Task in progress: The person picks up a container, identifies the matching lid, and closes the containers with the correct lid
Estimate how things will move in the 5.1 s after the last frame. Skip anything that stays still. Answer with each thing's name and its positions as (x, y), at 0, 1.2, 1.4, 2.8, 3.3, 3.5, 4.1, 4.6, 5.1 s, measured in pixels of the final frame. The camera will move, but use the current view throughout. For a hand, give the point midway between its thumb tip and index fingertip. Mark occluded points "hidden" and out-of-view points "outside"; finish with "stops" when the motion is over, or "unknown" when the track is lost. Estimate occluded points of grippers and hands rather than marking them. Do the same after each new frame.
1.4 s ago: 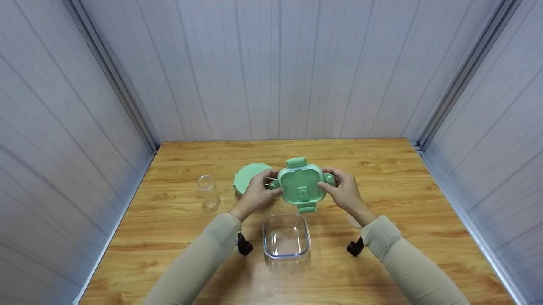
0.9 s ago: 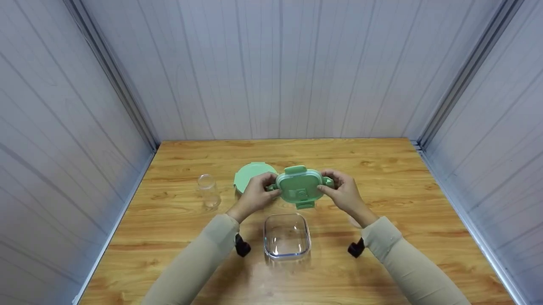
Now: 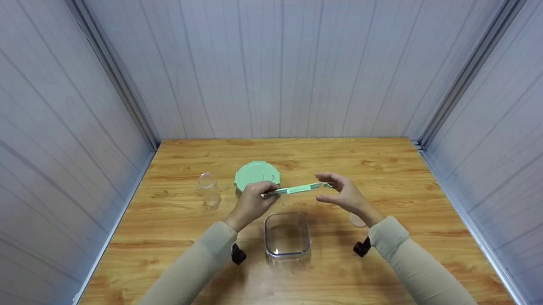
square green lid: (298, 189) (298, 193) (297, 195) (296, 205) (293, 212) (292, 216) (288, 227) (288, 231) (287, 233)
left hand: (278, 192) (277, 199) (277, 200) (273, 193) (271, 204) (270, 207) (266, 218) stops
right hand: (313, 184) (310, 187) (310, 187) (310, 195) (307, 204) (306, 207) (302, 218) (301, 220) (301, 223)

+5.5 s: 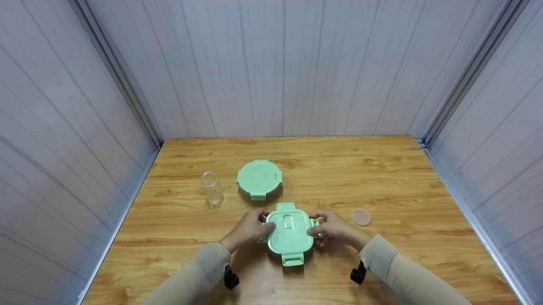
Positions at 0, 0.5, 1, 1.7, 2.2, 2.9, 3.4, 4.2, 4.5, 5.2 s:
left hand: (271, 219) (280, 212) (281, 213) (282, 212) (281, 213) (281, 211) (278, 210) (266, 226) (268, 228) (270, 228)
right hand: (304, 224) (307, 225) (310, 227) (308, 229) (305, 230) (297, 212) stops

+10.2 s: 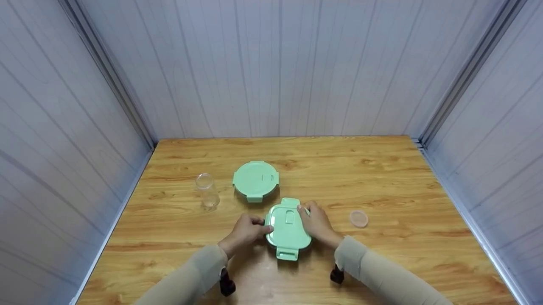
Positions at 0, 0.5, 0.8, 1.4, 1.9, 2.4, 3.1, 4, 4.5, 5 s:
left hand: (270, 227) (272, 226) (271, 224) (273, 223) (276, 224) (271, 211) (279, 204) (294, 207) stops
right hand: (299, 207) (298, 207) (299, 208) (302, 201) (300, 203) (301, 205) (311, 217) (311, 226) stops

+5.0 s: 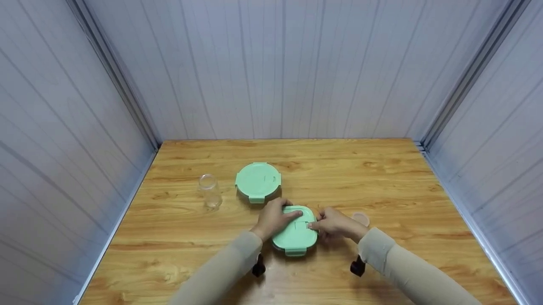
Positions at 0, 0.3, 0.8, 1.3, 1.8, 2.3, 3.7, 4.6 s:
left hand: (295, 208) (296, 209) (296, 209) (293, 204) (284, 201) (278, 213) (271, 227) (274, 226)
right hand: (309, 225) (310, 224) (311, 225) (308, 221) (305, 207) (296, 205) stops

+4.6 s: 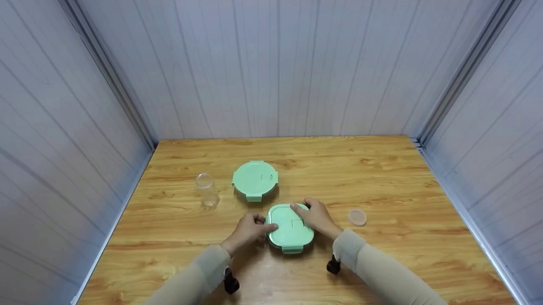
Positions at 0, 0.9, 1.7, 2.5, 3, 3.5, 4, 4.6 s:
square green lid: (291, 225) (291, 225) (301, 210) (308, 196) (309, 190) stops
square glass container: (291, 233) (291, 232) (301, 218) (308, 203) (308, 197) stops
left hand: (271, 224) (271, 217) (280, 201) (287, 190) (288, 184) (290, 183) (290, 184) (283, 188)
right hand: (293, 207) (301, 207) (316, 198) (322, 184) (322, 178) stops

